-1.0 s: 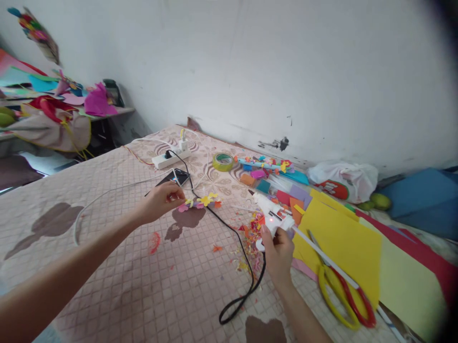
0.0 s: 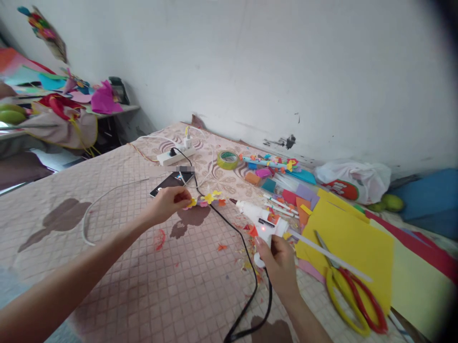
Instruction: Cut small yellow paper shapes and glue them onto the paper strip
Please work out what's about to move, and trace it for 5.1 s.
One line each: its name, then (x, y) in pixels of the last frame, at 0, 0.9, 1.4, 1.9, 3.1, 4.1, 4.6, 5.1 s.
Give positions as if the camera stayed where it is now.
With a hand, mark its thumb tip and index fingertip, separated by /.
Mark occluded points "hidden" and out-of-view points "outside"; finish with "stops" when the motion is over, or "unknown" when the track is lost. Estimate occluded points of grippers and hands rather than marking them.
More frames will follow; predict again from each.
white hot glue gun: (262, 220) (247, 233) (245, 233) (254, 223) (261, 221) (256, 204) (254, 205) (254, 211)
paper strip decorated with colorful shapes: (205, 200) (205, 200) (205, 200) (205, 200) (205, 200) (206, 200) (204, 202) (202, 209)
small yellow paper shape: (192, 203) (199, 227) (199, 227) (193, 202) (196, 201) (197, 201) (197, 205) (193, 206)
left hand: (192, 202)/(191, 204) (193, 226)/(198, 227) (194, 227)/(199, 227) (184, 207)/(186, 208) (194, 201)/(194, 197) (195, 201)/(198, 193) (196, 205)/(200, 198) (194, 205)/(198, 197)
right hand: (257, 238)/(261, 250) (246, 252)/(251, 272) (245, 252)/(250, 271) (254, 239)/(263, 260) (258, 237)/(269, 258) (253, 213)/(256, 218) (254, 219)/(256, 216) (261, 229)/(263, 228)

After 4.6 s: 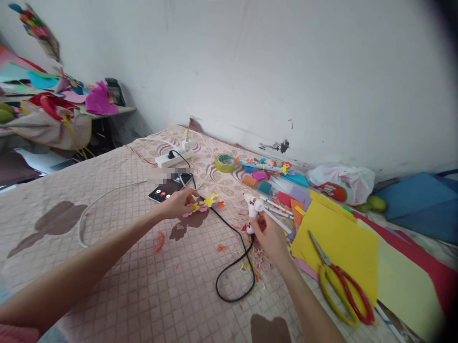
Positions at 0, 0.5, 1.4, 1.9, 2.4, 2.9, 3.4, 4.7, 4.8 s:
paper strip decorated with colorful shapes: (204, 204) (202, 211) (202, 201) (208, 203) (213, 207) (212, 203) (219, 209) (208, 206) (207, 204)
small yellow paper shape: (196, 207) (193, 207) (197, 205) (204, 207) (210, 208) (208, 204) (214, 211) (204, 210) (202, 207)
left hand: (195, 207)/(199, 199) (194, 206)/(197, 199) (199, 210)/(202, 201) (208, 212)/(208, 200) (215, 214)/(212, 203) (214, 211)/(210, 201) (218, 216)/(216, 202) (208, 214)/(207, 202) (207, 212)/(205, 201)
right hand: (252, 219)/(254, 217) (259, 229)/(260, 228) (222, 232)/(222, 225) (217, 219)/(217, 223) (216, 221)/(218, 224) (237, 214)/(236, 218) (222, 215)/(223, 220) (218, 217)/(219, 221) (228, 217)/(229, 220)

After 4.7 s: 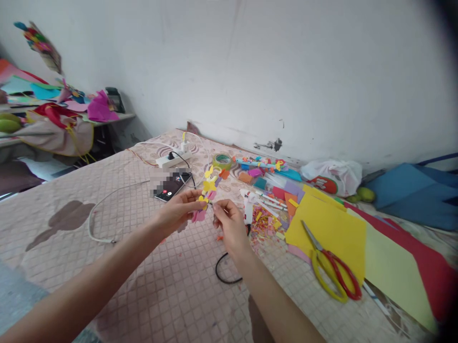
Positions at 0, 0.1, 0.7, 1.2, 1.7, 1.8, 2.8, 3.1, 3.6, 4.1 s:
paper strip decorated with colorful shapes: (206, 193) (205, 193) (201, 189) (218, 184) (211, 185) (211, 185) (210, 182) (214, 183) (214, 192) (214, 192)
small yellow paper shape: (203, 200) (201, 198) (199, 194) (215, 189) (210, 191) (210, 191) hidden hidden hidden hidden
left hand: (207, 203)/(205, 194) (205, 202)/(203, 193) (203, 197)/(201, 191) (221, 194)/(218, 184) (216, 195)/(211, 187) (215, 195)/(211, 188) (208, 187)/(210, 174) (214, 188)/(213, 176) (231, 227)/(233, 213) (274, 268)/(271, 266)
right hand: (216, 205)/(217, 209) (224, 204)/(225, 208) (369, 220)/(366, 223) (232, 207)/(211, 208) (267, 217)/(261, 224) (271, 219)/(265, 227) (297, 258)/(289, 259) (297, 259)/(289, 261) (287, 259)/(281, 261) (279, 264)/(273, 268)

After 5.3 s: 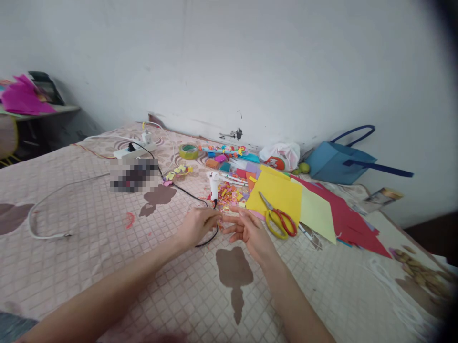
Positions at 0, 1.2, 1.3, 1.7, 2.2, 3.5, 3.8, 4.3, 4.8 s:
left hand: (218, 217)/(223, 220) (226, 216)/(220, 225) (227, 219)/(224, 227) (224, 222)/(227, 219) (223, 215)/(225, 213) (222, 219)/(225, 215) (225, 222)/(228, 214) (216, 209)/(217, 209) (197, 210)/(200, 208)
right hand: (240, 212)/(233, 209) (238, 217)/(237, 229) (237, 218)/(234, 228) (228, 224)/(219, 216) (256, 209)/(252, 222) (238, 217)/(236, 210) (224, 223)/(221, 223) (259, 184)/(257, 187) (259, 191)/(260, 194)

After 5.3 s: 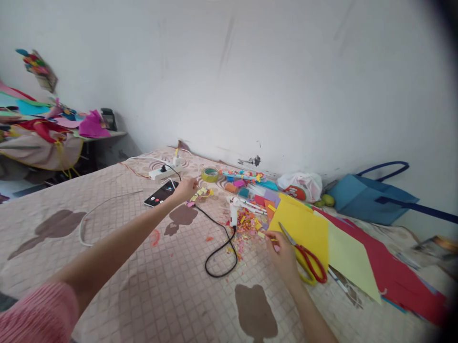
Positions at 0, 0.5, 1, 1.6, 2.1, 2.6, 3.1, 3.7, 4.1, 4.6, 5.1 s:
paper strip decorated with colorful shapes: (200, 194) (200, 194) (198, 194) (202, 193) (227, 206) (228, 210) (208, 223) (206, 226) (212, 217) (225, 216) (233, 219)
right hand: (268, 237)/(265, 235) (264, 243)/(259, 242) (264, 243)/(259, 244) (239, 226)/(233, 225) (241, 209)/(247, 204) (244, 207)/(243, 208) (236, 206)/(236, 208) (233, 209)/(233, 210) (241, 205)/(241, 206) (252, 207)/(252, 207) (261, 212)/(261, 212)

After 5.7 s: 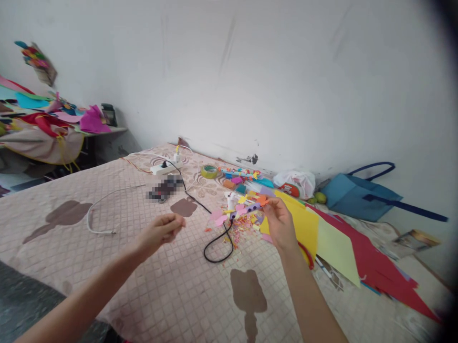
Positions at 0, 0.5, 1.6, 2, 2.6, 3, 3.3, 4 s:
paper strip decorated with colorful shapes: (240, 212) (227, 226) (228, 240) (231, 241) (231, 243) (232, 242) (224, 240) (225, 241)
left hand: (183, 220)/(182, 228) (211, 213)/(213, 212) (211, 184)/(209, 194) (235, 232)/(238, 233) (235, 217)/(230, 224) (172, 167)/(168, 174) (217, 215)/(218, 211) (197, 194)/(191, 201)
right hand: (265, 205)/(265, 205) (250, 215)/(250, 217) (254, 225)/(253, 228) (252, 228)/(251, 231) (256, 230)/(255, 232) (256, 229)/(257, 231) (248, 228)/(247, 229) (249, 227)/(249, 230)

